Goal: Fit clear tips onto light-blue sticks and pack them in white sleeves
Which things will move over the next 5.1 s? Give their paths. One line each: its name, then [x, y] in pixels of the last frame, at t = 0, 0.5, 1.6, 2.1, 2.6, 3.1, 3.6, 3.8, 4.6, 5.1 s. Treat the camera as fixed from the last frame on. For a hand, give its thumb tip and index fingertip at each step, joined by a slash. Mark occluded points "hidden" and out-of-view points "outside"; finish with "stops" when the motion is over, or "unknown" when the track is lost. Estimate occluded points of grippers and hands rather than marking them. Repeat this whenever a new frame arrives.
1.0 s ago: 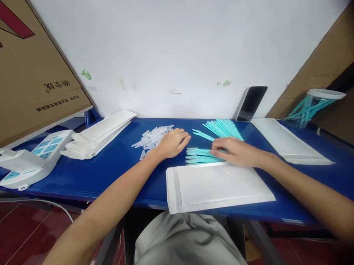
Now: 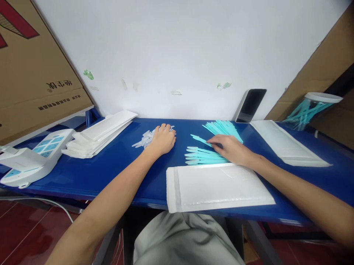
light-blue stick: [202, 141] [203, 143] [203, 135] [205, 139] [207, 136] [207, 141] [209, 144] stops
light-blue stick: hidden hidden hidden hidden hidden hidden [213, 130] [210, 132] [207, 136] [207, 139]
clear plastic tip: hidden [182, 138] [186, 132] [195, 138] [197, 134] [197, 140] [200, 143] stops
clear plastic tip: hidden hidden hidden hidden hidden hidden [181, 133] [186, 131] [195, 131] [199, 138]
left hand: [175, 137]/[174, 136] [180, 138]/[180, 138] [185, 131]/[188, 132] [192, 136]/[193, 126] [183, 132]/[184, 130] [167, 147]/[169, 147] [180, 137]/[184, 132] [185, 129]/[186, 127] [196, 132]/[191, 130] [199, 141]/[195, 138]
right hand: [213, 145]/[205, 144] [212, 145]/[203, 141] [214, 138]/[210, 136] [210, 139]/[210, 139] [213, 136]/[214, 140] [214, 136]/[216, 145] [215, 136]/[221, 141] [213, 137]/[218, 145] [213, 138]/[216, 147] [212, 141]/[216, 149]

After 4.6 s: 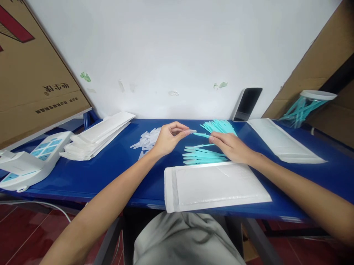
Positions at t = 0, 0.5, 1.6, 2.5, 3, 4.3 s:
bundle of capped light-blue sticks: [204, 155] [204, 155] [202, 155] [199, 150] [199, 149] [199, 147]
clear plastic tip: [192, 131] [196, 138] hidden hidden hidden hidden
left hand: [192, 132]/[188, 131] [196, 141]/[192, 138] [199, 165]/[200, 149] [197, 155]/[200, 146] [196, 153]/[201, 143] [199, 150]/[200, 145]
right hand: [210, 138]/[213, 147] [208, 140]/[213, 148] [205, 164]/[200, 147] [202, 154]/[198, 148] [202, 153]/[197, 147] [198, 152]/[198, 150]

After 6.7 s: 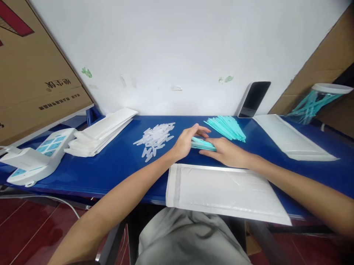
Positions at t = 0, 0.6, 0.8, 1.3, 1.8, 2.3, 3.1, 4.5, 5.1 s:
white padded sleeve: [224, 191] [224, 191] [223, 192] [191, 117] [168, 118] [169, 117] [170, 115] [173, 124] [175, 122]
bundle of capped light-blue sticks: [205, 144] [209, 136] [228, 120] [237, 113] [212, 136] [212, 136] [214, 134] [214, 133] [211, 140]
left hand: [199, 124]/[210, 134] [188, 122]/[190, 122] [222, 187]/[209, 166] [189, 118]/[186, 114] [175, 113]/[173, 115] [173, 113]/[177, 114] [176, 113]/[185, 113] [185, 118]/[199, 122] [199, 130]/[198, 129]
right hand: [200, 152]/[201, 153] [210, 141]/[213, 143] [226, 126]/[228, 129] [232, 120]/[227, 121] [214, 139]/[216, 142] [217, 138]/[218, 140] [215, 137]/[216, 140] [223, 136]/[220, 133] [209, 146]/[209, 140]

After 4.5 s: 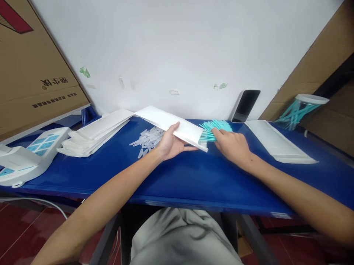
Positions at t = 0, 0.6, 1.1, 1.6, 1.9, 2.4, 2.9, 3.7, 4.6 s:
white padded sleeve: [170, 126] [172, 124] [175, 129] [171, 123] [164, 121] [162, 121] [165, 121] [170, 124] [180, 129]
bundle of capped light-blue sticks: [209, 136] [206, 143] [205, 142] [202, 143] [197, 138] [196, 138] [198, 139] [191, 145] [200, 146]
left hand: [182, 121]/[195, 125] [195, 132]/[194, 132] [193, 131]/[194, 132] [189, 127]/[189, 129] [184, 123]/[183, 125] [182, 121]/[181, 125] [185, 123]/[184, 126] [182, 125]/[181, 128] [194, 133]/[197, 135]
right hand: [217, 140]/[214, 136] [204, 148]/[204, 143] [206, 148]/[206, 137] [200, 151]/[197, 137] [202, 141]/[203, 137] [201, 142]/[204, 138] [201, 139]/[202, 138] [198, 163]/[191, 143] [199, 153]/[200, 143]

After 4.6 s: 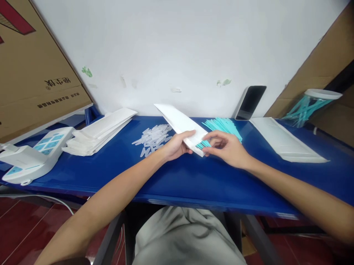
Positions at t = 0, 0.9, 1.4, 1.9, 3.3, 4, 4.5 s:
white padded sleeve: [182, 127] [190, 136] [197, 151] [217, 139] [214, 150] [216, 143] hidden
left hand: [197, 131]/[200, 134] [196, 138]/[200, 138] [203, 153]/[208, 155] [190, 124]/[184, 139] [201, 149]/[203, 132] [200, 142]/[202, 137] [179, 127]/[180, 112]
right hand: [202, 152]/[203, 142] [202, 150]/[209, 146] [207, 153]/[196, 151] [234, 133]/[219, 130] [210, 154]/[205, 135] [210, 146]/[202, 130] unknown

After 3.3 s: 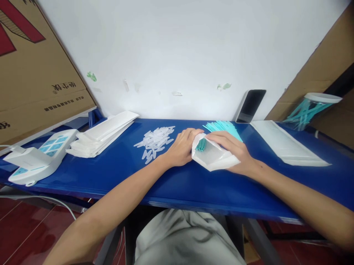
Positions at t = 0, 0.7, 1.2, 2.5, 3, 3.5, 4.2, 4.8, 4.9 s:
white padded sleeve: [215, 152] [216, 146] hidden [285, 139] [291, 140] stops
white padded sleeve: [110, 126] [110, 126] [110, 126] hidden [116, 103] [233, 181] [249, 190] [245, 195] [245, 195]
left hand: [202, 151]/[203, 134] [200, 145]/[203, 139] [180, 129]/[181, 115] unknown
right hand: [210, 157]/[205, 138] [211, 149]/[203, 133] unknown

